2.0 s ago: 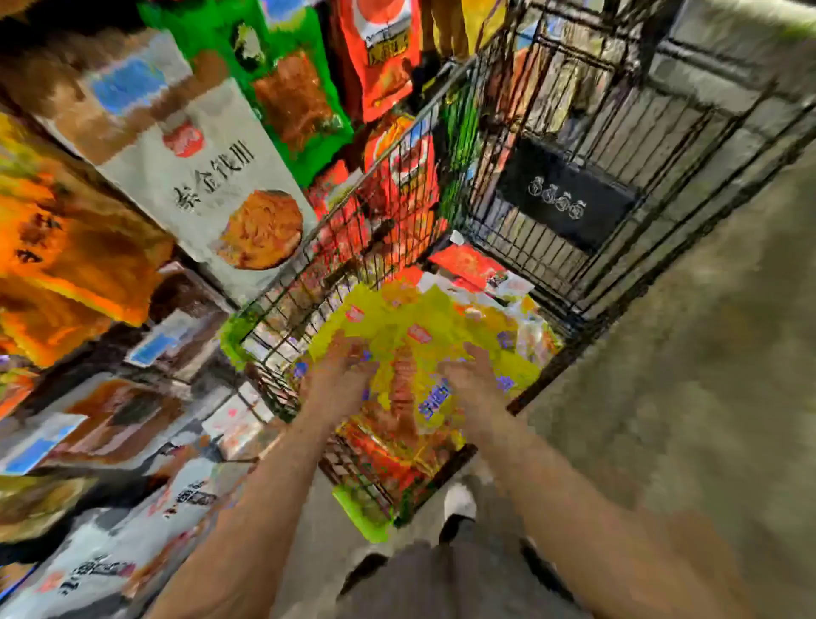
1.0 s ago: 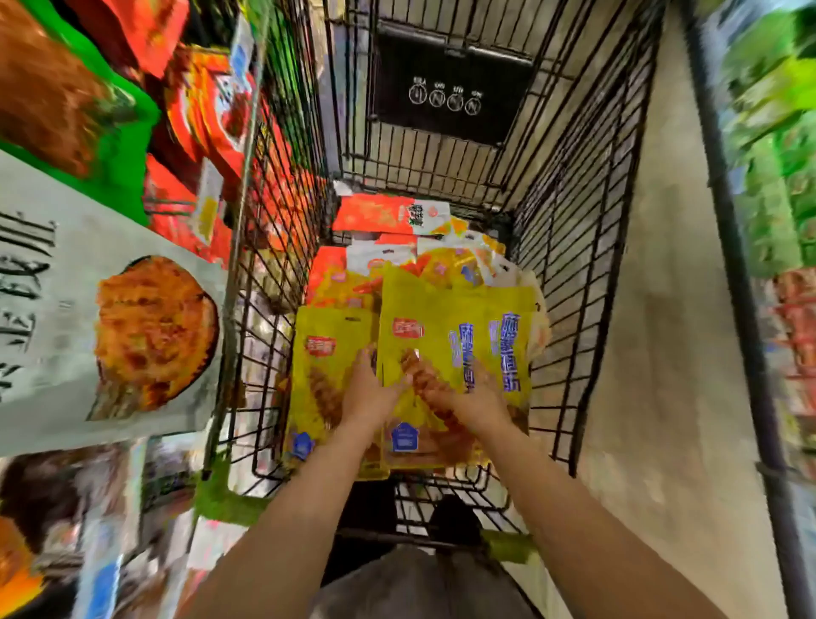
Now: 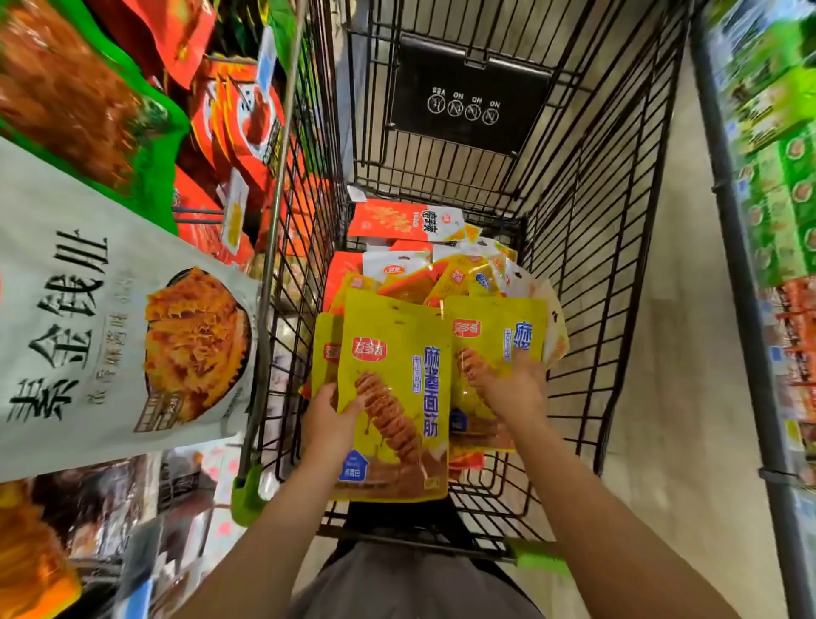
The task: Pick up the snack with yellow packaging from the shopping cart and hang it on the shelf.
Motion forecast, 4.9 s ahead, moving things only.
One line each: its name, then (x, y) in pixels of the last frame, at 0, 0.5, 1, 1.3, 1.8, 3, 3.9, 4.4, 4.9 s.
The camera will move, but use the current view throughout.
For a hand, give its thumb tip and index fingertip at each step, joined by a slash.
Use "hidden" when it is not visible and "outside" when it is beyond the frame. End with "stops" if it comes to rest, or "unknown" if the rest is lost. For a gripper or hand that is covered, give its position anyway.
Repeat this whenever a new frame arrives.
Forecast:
yellow gluten snack pouch: hidden hidden hidden (504, 326) hidden (473, 349) (407, 380) (402, 386) (411, 390)
yellow gluten snack pouch: (495, 370) (479, 370) (451, 366) (454, 370) (477, 360) (394, 377) (350, 352) (351, 357) (366, 364)
yellow gluten snack pouch: (391, 396) (382, 384) (369, 394) (373, 390) (362, 384) hidden hidden hidden hidden
left hand: (361, 392)/(333, 380) (352, 383)/(343, 384) (330, 394)/(321, 394) (332, 391)/(334, 400) (359, 384)/(354, 381) (343, 382)/(342, 389) (374, 378)/(336, 347) (393, 374)/(345, 339) (358, 363)/(360, 351)
right hand: (473, 366)/(512, 347) (473, 374)/(514, 356) (440, 358)/(486, 349) (475, 361)/(487, 357) (509, 335)/(509, 325) (492, 368)/(499, 337) (413, 413)/(439, 379) (415, 414)/(433, 374) (419, 402)/(431, 375)

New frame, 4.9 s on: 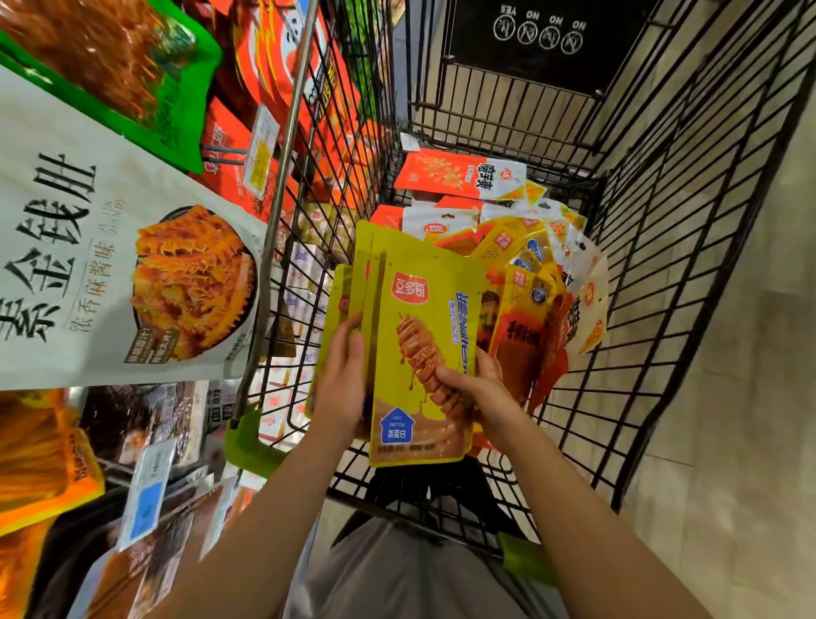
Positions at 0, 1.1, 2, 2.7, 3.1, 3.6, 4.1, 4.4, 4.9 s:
yellow gluten snack pouch: (425, 360) (398, 349) hidden hidden hidden hidden hidden hidden hidden
yellow gluten snack pouch: (370, 325) (305, 319) outside hidden hidden hidden hidden hidden hidden
left hand: (363, 324)/(369, 311) (310, 362)/(323, 344) unknown
right hand: (429, 374)/(453, 347) (425, 348)/(461, 298) unknown

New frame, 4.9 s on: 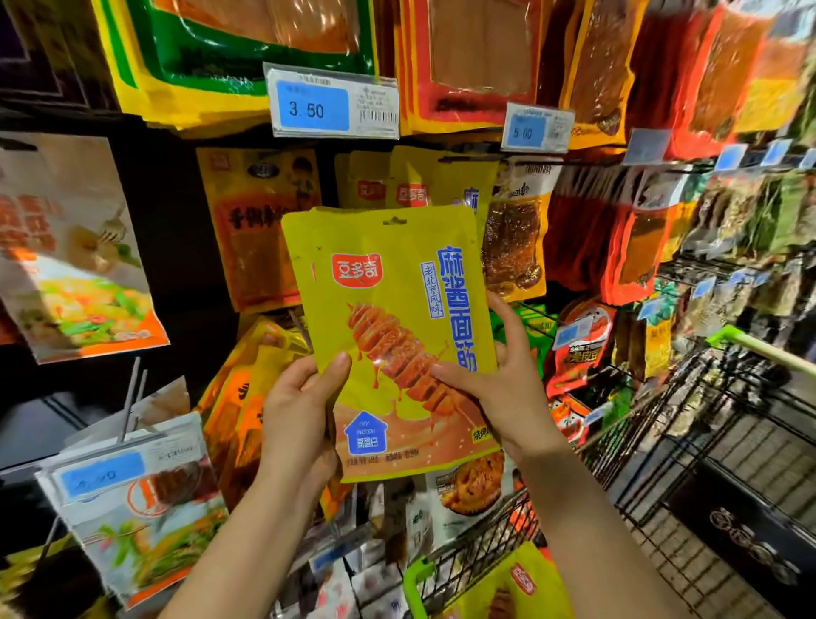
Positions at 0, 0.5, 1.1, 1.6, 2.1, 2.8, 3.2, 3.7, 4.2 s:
yellow gluten snack pouch: (402, 342) (487, 269) (502, 256) (451, 242) (410, 234) (410, 234) (410, 234) (410, 234) hidden
yellow gluten snack pouch: (298, 262) (338, 343) (336, 343) (323, 343) (424, 343) (503, 268) (501, 252) (495, 262) (438, 237)
left hand: (352, 357)/(351, 353) (298, 354)/(301, 351) (294, 354)/(297, 353) (276, 358)/(280, 351) (381, 352)/(384, 347) (365, 404)/(363, 365) (358, 402)/(362, 361) (355, 408)/(365, 360) (335, 416)/(367, 362)
right hand: (428, 371)/(478, 292) (508, 309)/(551, 256) (530, 277)/(556, 230) (456, 268)/(497, 231) (433, 352)/(494, 272) (529, 278)/(567, 232) (531, 257)/(552, 220) (525, 257)/(548, 219) (454, 247)/(492, 210)

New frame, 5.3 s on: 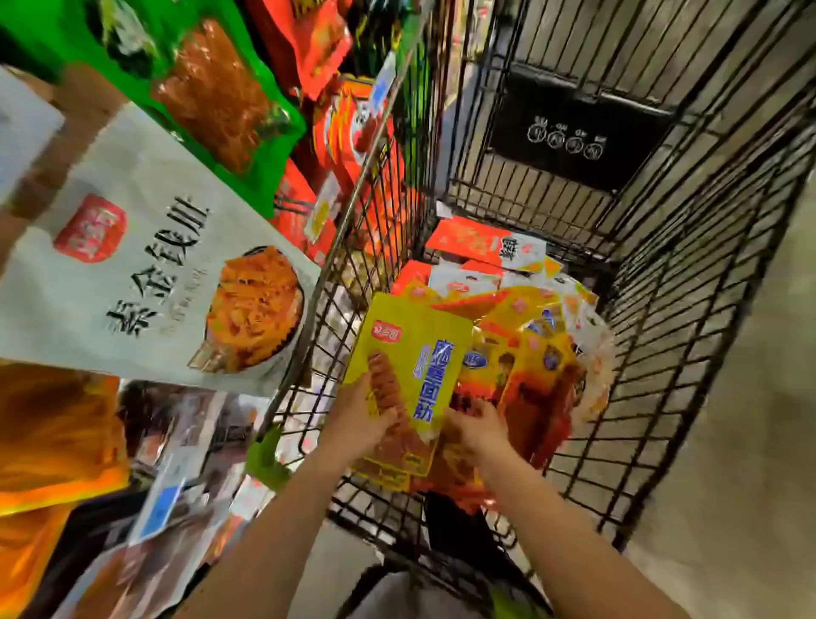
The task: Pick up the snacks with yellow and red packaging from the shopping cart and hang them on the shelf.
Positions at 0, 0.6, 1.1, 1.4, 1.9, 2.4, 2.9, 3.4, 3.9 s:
yellow gluten snack pouch: (405, 380) (450, 378) (516, 409) (486, 400) (426, 402) (428, 402) (403, 408) (400, 417) (410, 401)
yellow gluten snack pouch: (380, 472) (374, 390) (411, 401) (398, 397) (387, 429) (375, 466) hidden hidden hidden
yellow and red snack packet: (533, 383) (533, 383) (533, 383) (533, 383) (533, 383) (541, 381) (457, 362) (464, 381) (470, 394)
left hand: (391, 412)/(367, 374) (401, 404)/(376, 380) (420, 394)/(397, 376) (398, 372)/(395, 379) (410, 385)/(383, 373) (406, 393)/(396, 378) (414, 385)/(413, 383) (417, 399)/(418, 392) (426, 395)/(418, 395)
right hand: (439, 411)/(455, 398) (475, 391)/(479, 394) (547, 430)/(548, 422) (524, 422)/(526, 419) (469, 410)/(487, 396) (497, 419)/(524, 404) (462, 433)/(452, 389) (435, 445)/(443, 397) (475, 410)/(507, 377)

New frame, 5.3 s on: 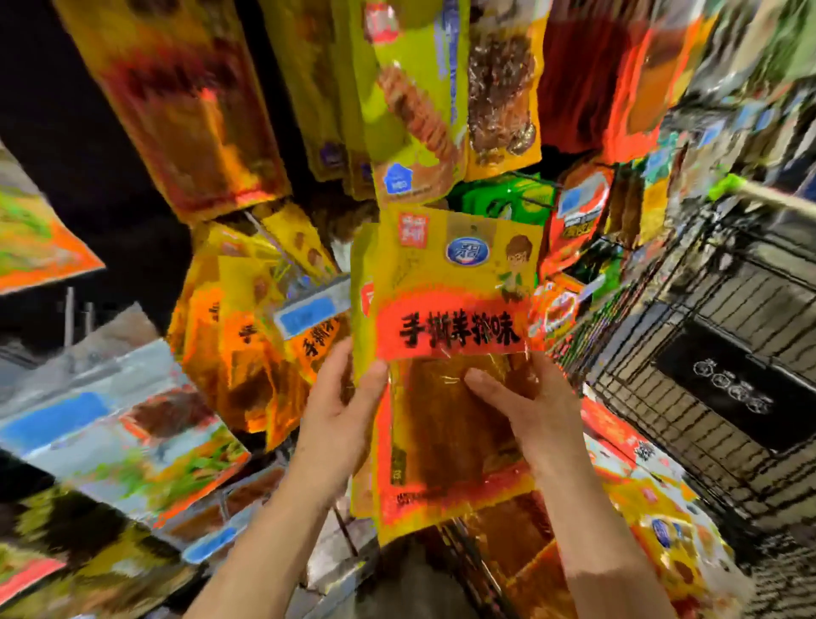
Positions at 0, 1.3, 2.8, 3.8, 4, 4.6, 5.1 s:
yellow gluten snack pouch: (363, 332) (135, 319) (169, 321) (159, 322) (147, 319) (94, 335) (58, 333)
yellow and red snack packet: (456, 364) (319, 154) (349, 165) (342, 150) (335, 142) (320, 143) (292, 129)
left hand: (393, 352)/(390, 331) outside/(11, 312) (15, 343)/(36, 307) (7, 340)/(17, 310) outside/(12, 313) outside outside
right hand: (464, 379)/(484, 356) (327, 150)/(384, 27) (374, 146)/(399, 1) (355, 135)/(380, 7) (344, 128)/(371, 9) (312, 127)/(344, 27) (291, 110)/(333, 29)

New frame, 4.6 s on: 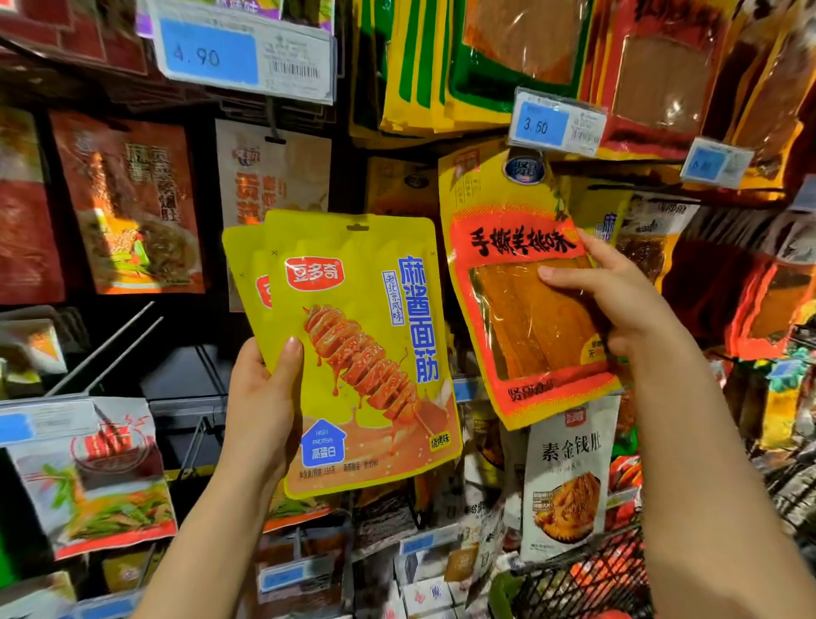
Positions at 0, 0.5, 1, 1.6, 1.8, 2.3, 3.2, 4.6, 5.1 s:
yellow gluten snack pouch: (363, 354) (355, 345) (346, 348) (497, 336) (580, 331) (639, 286) (590, 258) (574, 251) (574, 251)
yellow gluten snack pouch: (249, 281) (235, 274) (220, 273) (418, 255) (478, 313) (500, 315) (490, 320) (638, 287) (654, 294)
yellow and red snack packet: (529, 283) (507, 270) (454, 240) (446, 186) stops
left hand: (292, 336)/(300, 323) (282, 327)/(290, 320) (273, 327)/(278, 316) (425, 284)/(442, 289) (452, 281)/(470, 284) (458, 277)/(475, 277) (443, 280)/(461, 283) (528, 376)/(515, 356) (492, 387)/(485, 357)
right hand: (536, 275)/(559, 226) (516, 262)/(548, 224) (465, 271)/(492, 247) (542, 306)/(591, 248) (632, 310)/(671, 266) (686, 262)/(708, 225) (622, 238)/(657, 218) (693, 274)/(714, 251) (696, 277)/(712, 258)

